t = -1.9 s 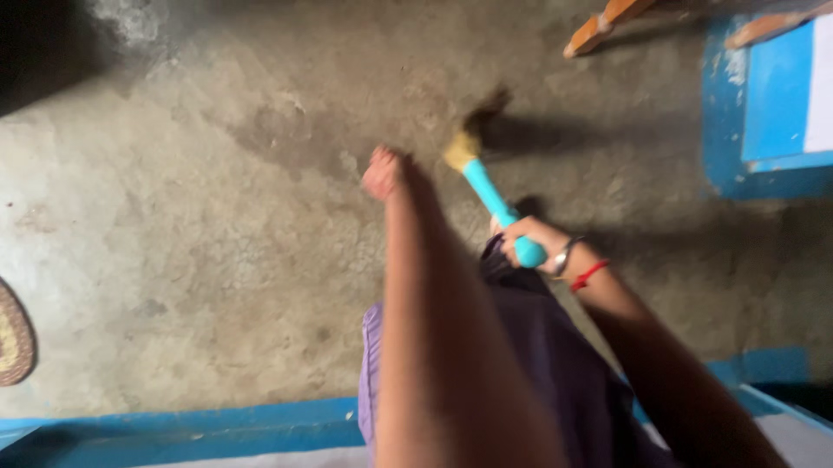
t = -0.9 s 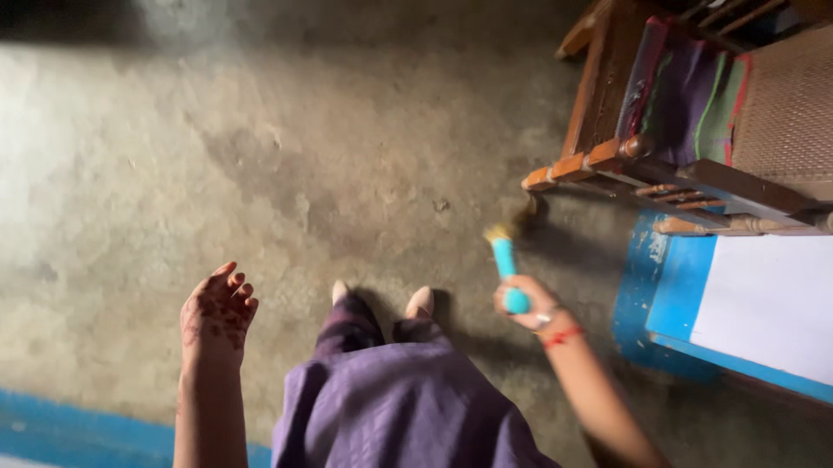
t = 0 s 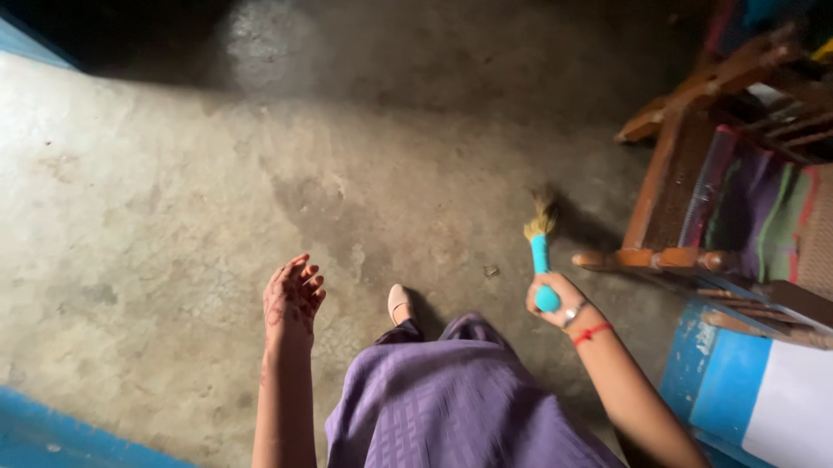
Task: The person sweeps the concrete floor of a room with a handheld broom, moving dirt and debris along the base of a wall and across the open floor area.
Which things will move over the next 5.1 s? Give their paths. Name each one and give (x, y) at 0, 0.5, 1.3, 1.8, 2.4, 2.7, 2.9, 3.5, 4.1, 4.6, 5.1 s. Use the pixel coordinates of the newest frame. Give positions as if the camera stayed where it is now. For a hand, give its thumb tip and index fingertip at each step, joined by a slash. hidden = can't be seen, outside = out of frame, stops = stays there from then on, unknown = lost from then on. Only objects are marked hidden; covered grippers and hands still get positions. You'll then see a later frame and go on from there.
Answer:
grass broom with turquoise handle: (540, 251) (383, 217) (549, 220) (488, 143) (539, 195) (369, 238) (284, 227) (295, 231) (215, 230) (340, 238) (245, 362)
left hand: (295, 264)/(303, 258) (278, 236)/(288, 232) (342, 198)/(352, 195) (371, 196)/(375, 191) (291, 287)/(295, 278) (219, 320)/(224, 311) (172, 326)/(179, 314) (84, 386)/(96, 372) (90, 398)/(99, 382) (214, 465)/(216, 450) outside
right hand: (535, 278)/(540, 283) (484, 254)/(451, 259) (535, 253)/(535, 255) (622, 185)/(572, 196) (535, 218)/(533, 225) (416, 262)/(412, 262) (394, 225)/(371, 238) (312, 248)/(320, 246) (319, 204)/(306, 223) (354, 259)/(361, 257) (324, 316)/(325, 318)

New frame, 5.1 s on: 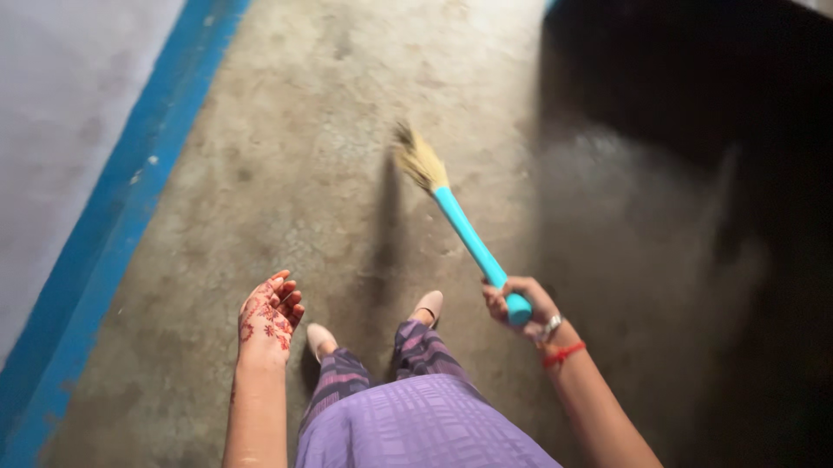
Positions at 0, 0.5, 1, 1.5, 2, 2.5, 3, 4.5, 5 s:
grass broom with turquoise handle: (453, 212) (406, 256) (232, 268) (208, 361) (230, 215) (63, 400) (113, 250) (126, 159) (184, 75)
left hand: (275, 281)/(282, 274) (211, 306)/(217, 299) (106, 388)/(113, 379) (44, 466)/(51, 455) outside/(21, 466) outside outside outside outside
right hand: (498, 291)/(489, 288) (425, 271)/(422, 278) (291, 333)/(294, 329) (280, 322)/(273, 343) (264, 275)/(269, 269) (147, 373)/(152, 378) (158, 268)/(164, 273) (223, 186)/(219, 196) (216, 126)/(222, 132)

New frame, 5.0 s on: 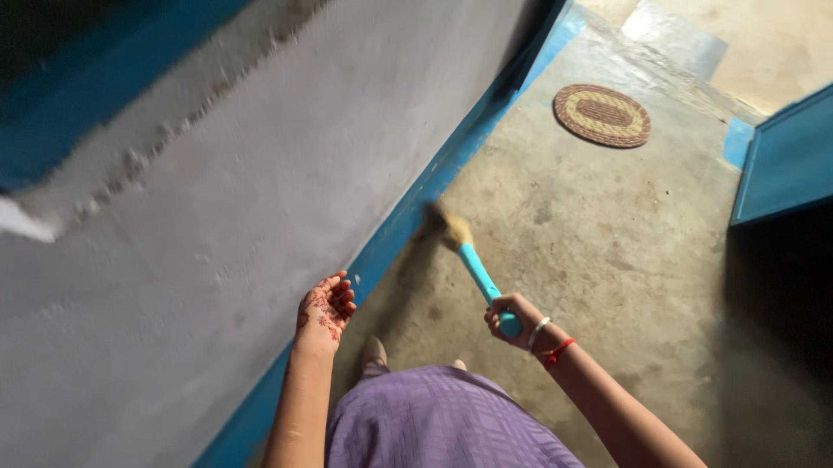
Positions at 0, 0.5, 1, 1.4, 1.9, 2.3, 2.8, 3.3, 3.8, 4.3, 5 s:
grass broom with turquoise handle: (472, 261) (434, 271) (513, 246) (547, 220) (535, 251) (591, 226) (499, 253) (604, 242) (580, 225) (618, 289) (577, 355)
left hand: (336, 278)/(341, 274) (354, 235)/(361, 232) (378, 231)/(382, 228) (407, 228)/(412, 224) (425, 206)/(428, 204) (424, 212)/(428, 209) (433, 208)/(438, 204) (428, 219)/(431, 216) (482, 193)/(484, 191) (563, 189)/(567, 193) (571, 257)/(573, 264)
right hand: (492, 306)/(491, 309) (477, 318)/(470, 325) (552, 273)/(545, 280) (562, 291)/(565, 293) (590, 281)/(584, 286) (590, 278)/(592, 280) (556, 283)/(550, 289) (616, 283)/(615, 287) (620, 275)/(612, 278) (593, 346)/(590, 347) (555, 412)/(545, 407)

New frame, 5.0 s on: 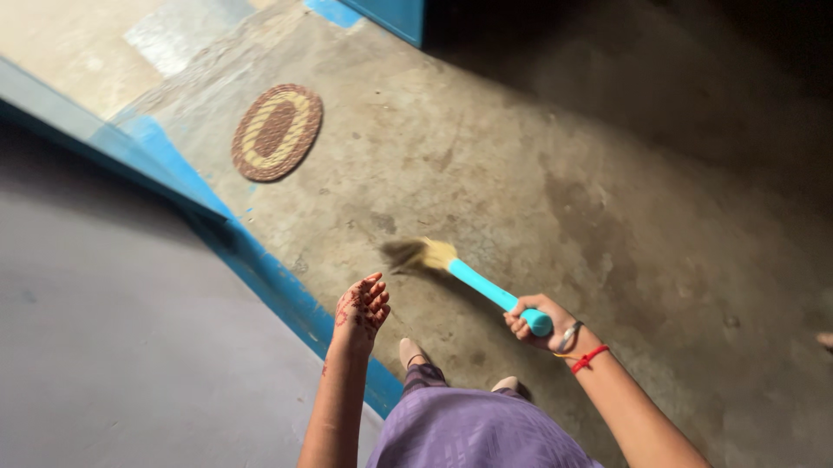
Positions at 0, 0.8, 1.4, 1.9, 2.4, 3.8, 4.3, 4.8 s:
grass broom with turquoise handle: (467, 274) (727, 418) (709, 351) outside outside outside outside outside
left hand: (369, 281)/(377, 275) (552, 288)/(556, 288) (638, 309)/(639, 309) (799, 321)/(799, 323) (778, 319)/(782, 323) outside outside outside
right hand: (516, 310)/(512, 315) (732, 467)/(724, 467) (737, 412)/(730, 416) outside outside outside outside outside

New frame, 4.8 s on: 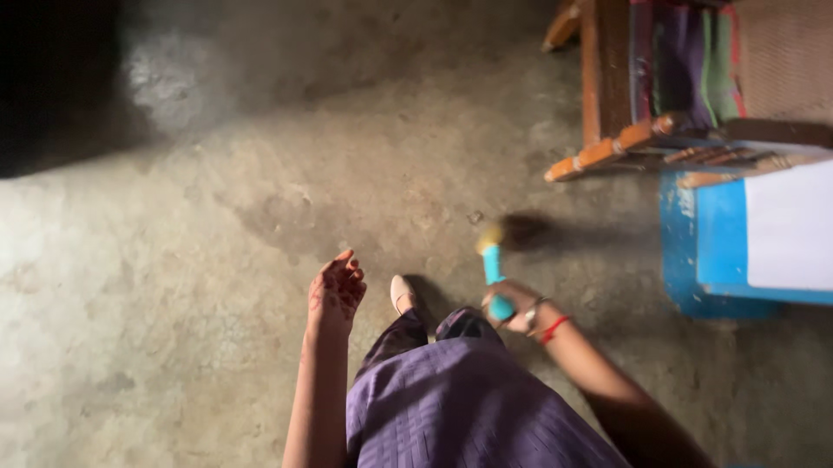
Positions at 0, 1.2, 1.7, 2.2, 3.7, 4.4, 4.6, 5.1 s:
grass broom with turquoise handle: (493, 261) (495, 152) (386, 112) (461, 118) (340, 78) (323, 190) (317, 221) (301, 255)
left hand: (331, 264)/(347, 255) (292, 206)/(297, 199) (306, 216)/(310, 208) (295, 195)/(303, 189) (286, 229)/(285, 221) (352, 354)/(347, 347) (357, 384)/(352, 376) outside
right hand: (490, 295)/(498, 297) (478, 192)/(480, 194) (488, 115)/(472, 131) (469, 148)/(473, 152) (386, 116)/(393, 116) (385, 194)/(390, 194) (362, 222)/(364, 218) (340, 230)/(340, 223)

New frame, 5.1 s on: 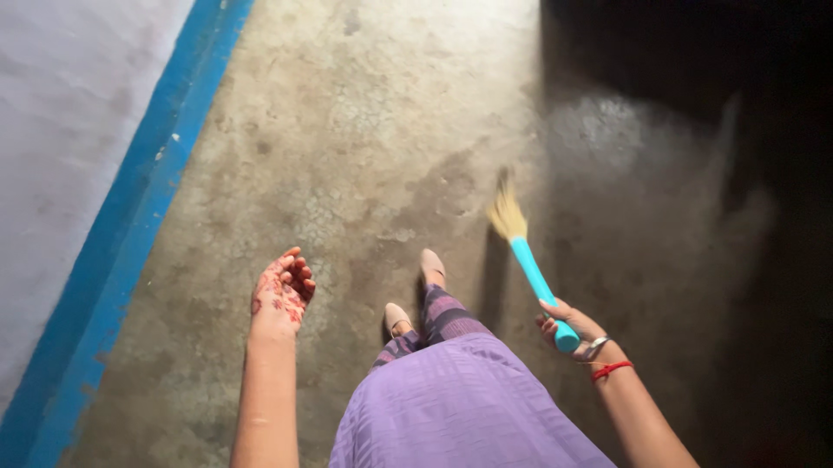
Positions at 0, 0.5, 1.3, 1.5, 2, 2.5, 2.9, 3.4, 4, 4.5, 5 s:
grass broom with turquoise handle: (525, 256) (445, 184) (368, 184) (305, 197) (229, 438) (227, 334) outside (200, 352) outside outside (54, 419)
left hand: (291, 260)/(295, 252) (246, 280)/(248, 273) (289, 393)/(290, 383) (266, 436)/(266, 427) outside outside outside outside outside outside outside
right hand: (542, 304)/(544, 303) (468, 214)/(473, 215) (396, 209)/(401, 210) (354, 268)/(347, 242) (295, 430)/(285, 408) (271, 362)/(284, 354) outside (252, 336)/(256, 343) outside (142, 390)/(160, 385) (245, 333)/(247, 334)

